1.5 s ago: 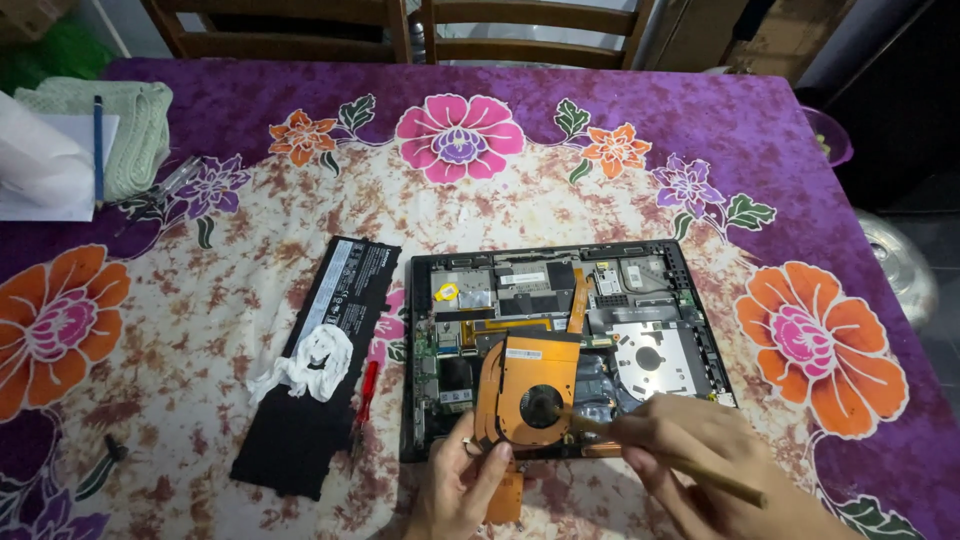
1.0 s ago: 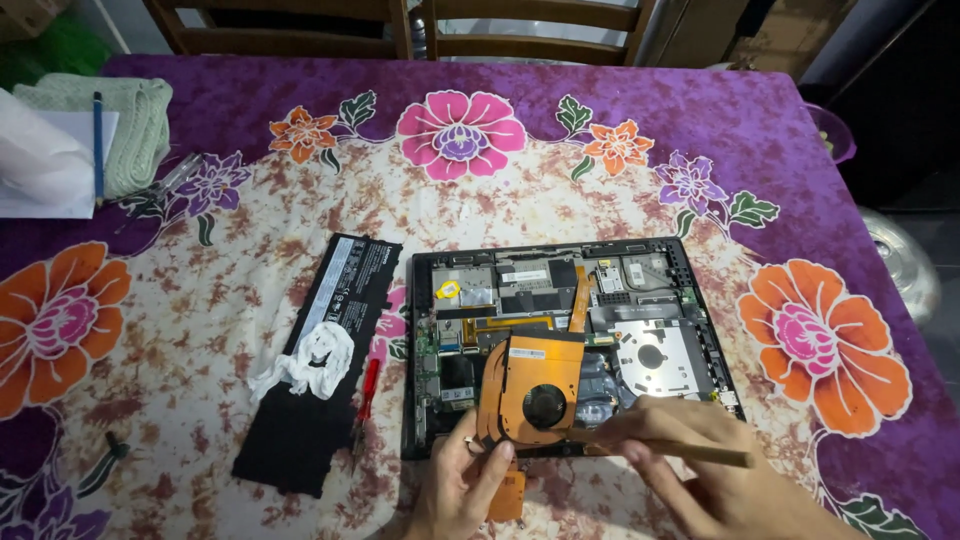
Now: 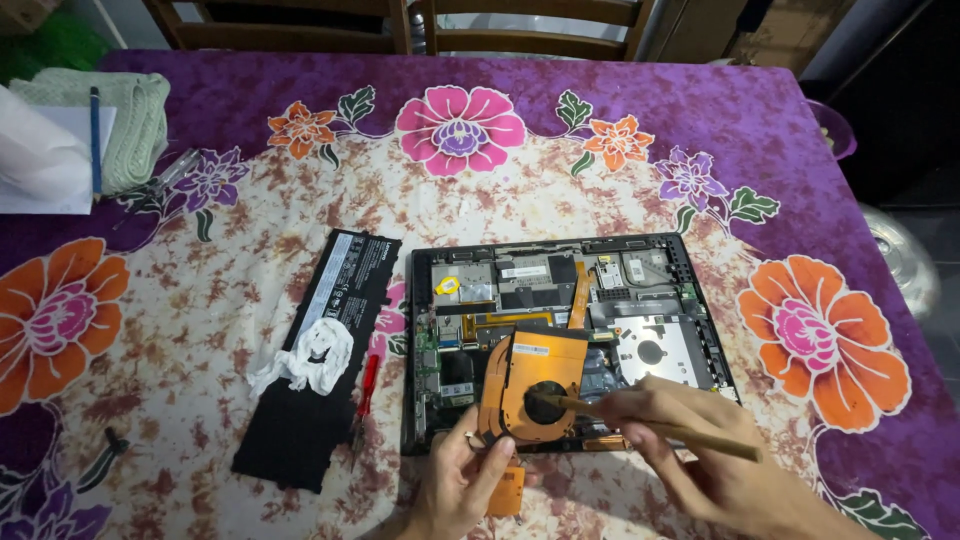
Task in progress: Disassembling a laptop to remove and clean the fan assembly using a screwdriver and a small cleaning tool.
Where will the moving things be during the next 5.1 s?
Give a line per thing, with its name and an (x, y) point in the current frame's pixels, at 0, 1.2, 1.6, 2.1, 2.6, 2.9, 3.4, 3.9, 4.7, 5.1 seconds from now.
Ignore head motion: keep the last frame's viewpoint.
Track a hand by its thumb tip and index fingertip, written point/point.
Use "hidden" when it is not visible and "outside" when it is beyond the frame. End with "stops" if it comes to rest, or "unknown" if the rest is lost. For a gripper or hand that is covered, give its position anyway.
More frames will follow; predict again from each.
small wooden-handled brush: (648, 426) (648, 454) (642, 457) (640, 449) (639, 448) (648, 455) (642, 455) (652, 451) (658, 449) (648, 448)
left hand: (511, 438)/(518, 401) (510, 440)/(516, 412) (510, 438)/(519, 410) (510, 439)/(512, 410) (507, 437)/(514, 407) (509, 440)/(516, 415) (509, 439)/(514, 421) (508, 439)/(517, 408) (509, 439)/(517, 405) (509, 442)/(516, 433)
right hand: (630, 430)/(605, 415) (628, 460)/(607, 451) (622, 457)/(593, 452) (618, 447)/(601, 424) (619, 452)/(594, 421) (642, 465)/(609, 436) (623, 453)/(594, 449) (632, 453)/(599, 445) (639, 449)/(614, 448) (629, 453)/(606, 458)

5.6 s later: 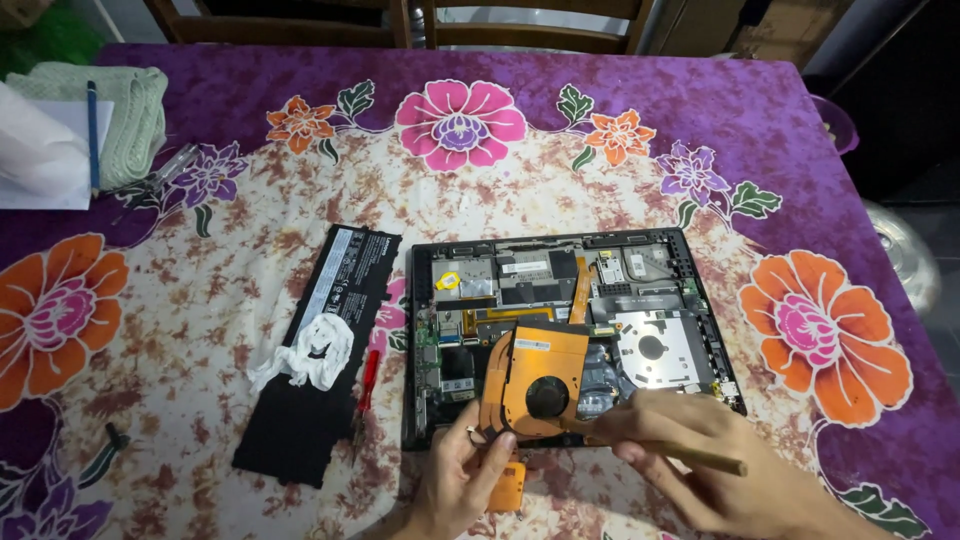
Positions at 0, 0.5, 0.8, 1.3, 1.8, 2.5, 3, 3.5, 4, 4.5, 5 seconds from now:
small wooden-handled brush: (650, 442) (649, 440) (644, 446) (646, 445) (645, 463) (628, 473) (640, 461) (642, 460) (653, 467) (654, 465) (651, 448)
left hand: (510, 436)/(519, 411) (510, 437)/(519, 407) (508, 436)/(513, 412) (510, 435)/(517, 403) (509, 439)/(519, 426) (510, 439)/(513, 432) (509, 436)/(513, 403) (510, 438)/(515, 402) (511, 440)/(515, 425) (511, 440)/(518, 417) (511, 439)/(520, 409)
right hand: (629, 447)/(595, 437) (630, 447)/(594, 431) (631, 452)/(596, 438) (628, 446)/(602, 415) (623, 467)/(605, 437) (622, 486)/(583, 443) (615, 460)/(601, 434) (632, 456)/(611, 450) (628, 461)/(615, 461) (631, 463)/(612, 457) (642, 452)/(619, 433)

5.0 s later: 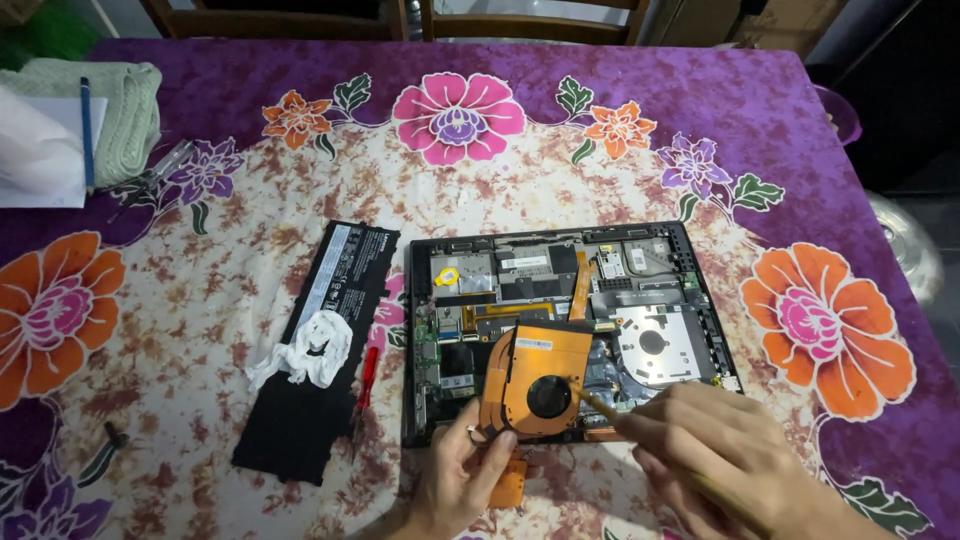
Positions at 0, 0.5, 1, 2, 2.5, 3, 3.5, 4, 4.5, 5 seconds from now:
small wooden-handled brush: (651, 444) (645, 458) (650, 451) (659, 459) (658, 473) (650, 457) (645, 441) (641, 444) (723, 463) (653, 461)
left hand: (511, 435)/(519, 404) (509, 433)/(517, 402) (509, 434)/(513, 401) (509, 434)/(513, 396) (510, 433)/(521, 408) (511, 431)/(520, 404) (509, 430)/(519, 395) (509, 432)/(515, 395) (503, 427)/(506, 384) (504, 431)/(510, 387)
right hand: (642, 448)/(619, 428) (625, 462)/(591, 442) (627, 454)/(610, 451) (633, 451)/(622, 461) (631, 463)/(614, 473) (628, 443)/(610, 441) (630, 438)/(596, 407) (625, 440)/(594, 407) (717, 450)/(666, 448) (633, 450)/(617, 441)

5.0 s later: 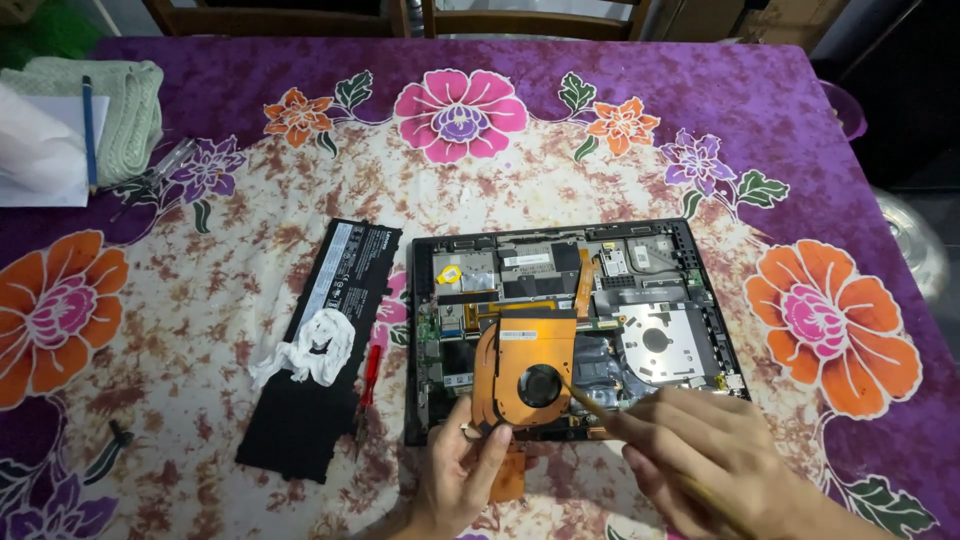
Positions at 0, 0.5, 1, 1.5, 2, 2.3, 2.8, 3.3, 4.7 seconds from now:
small wooden-handled brush: (654, 457) (651, 457) (629, 459) (658, 466) (639, 454) (646, 466) (647, 455) (660, 469) (647, 464)
left hand: (506, 428)/(511, 384) (506, 428)/(507, 391) (505, 424)/(510, 385) (505, 431)/(507, 396) (506, 427)/(507, 389) (508, 432)/(512, 418) (507, 428)/(507, 385) (506, 429)/(511, 395) (509, 429)/(509, 424)
right hand: (635, 447)/(619, 438) (632, 457)/(614, 463) (600, 459)/(583, 423) (629, 462)/(603, 448) (614, 457)/(592, 444) (620, 466)/(588, 449) (622, 449)/(605, 424) (641, 462)/(607, 463) (622, 461)/(595, 455)

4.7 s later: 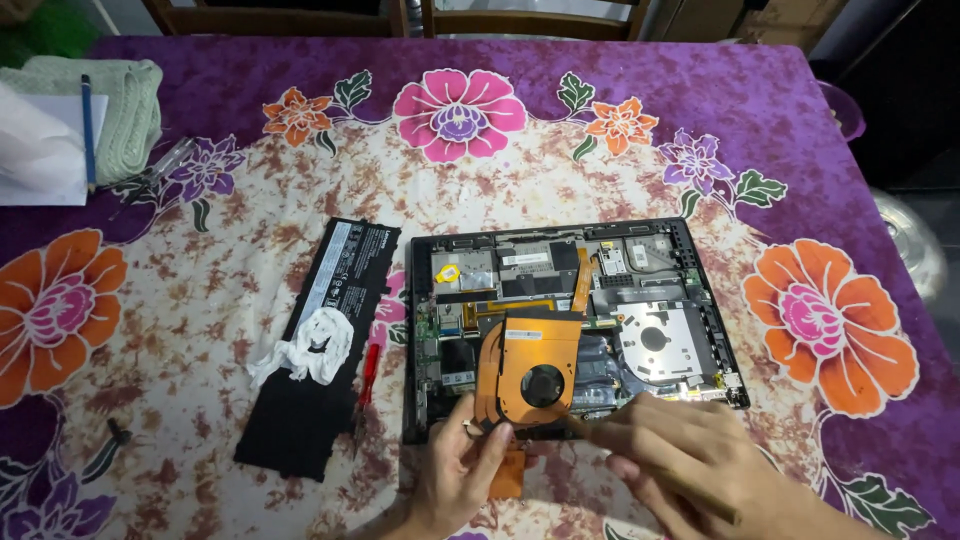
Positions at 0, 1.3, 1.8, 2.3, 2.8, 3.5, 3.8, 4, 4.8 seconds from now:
copper laptop fan and heatsink assembly: (525, 382) (524, 383) (525, 382) (526, 381) (522, 378) (525, 372) (523, 369) (525, 350) (534, 317)
small wooden-handled brush: (645, 462) (634, 451) (639, 459) (648, 453) (631, 437) (644, 443) (638, 425) (663, 444) (655, 397)
left hand: (507, 428)/(507, 424) (502, 433)/(486, 393) (506, 427)/(508, 386) (504, 429)/(483, 386) (501, 424)/(474, 381) (501, 415)/(474, 383) (508, 408)/(512, 371) (507, 392)/(510, 356) (519, 361)/(526, 336)
right hand: (620, 460)/(593, 454) (609, 457)/(582, 432) (617, 459)/(617, 473) (633, 450)/(601, 445) (614, 436)/(585, 399) (628, 433)/(603, 429) (626, 428)/(590, 404) (641, 449)/(586, 408) (642, 397)/(615, 357)

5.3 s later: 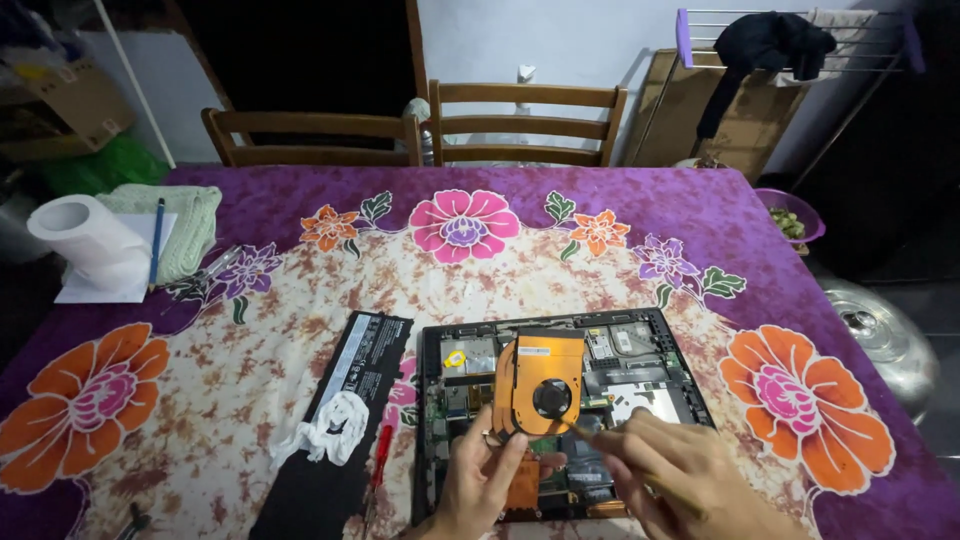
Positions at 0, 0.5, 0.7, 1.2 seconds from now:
small wooden-handled brush: (630, 465) (731, 440) (675, 432) (641, 440)
left hand: (524, 435)/(535, 408) (523, 437)/(528, 403) (524, 440)/(532, 414) (528, 442)/(535, 441)
right hand: (610, 456)/(587, 436) (726, 426)/(684, 406) (647, 425)/(615, 402) (610, 438)/(593, 441)

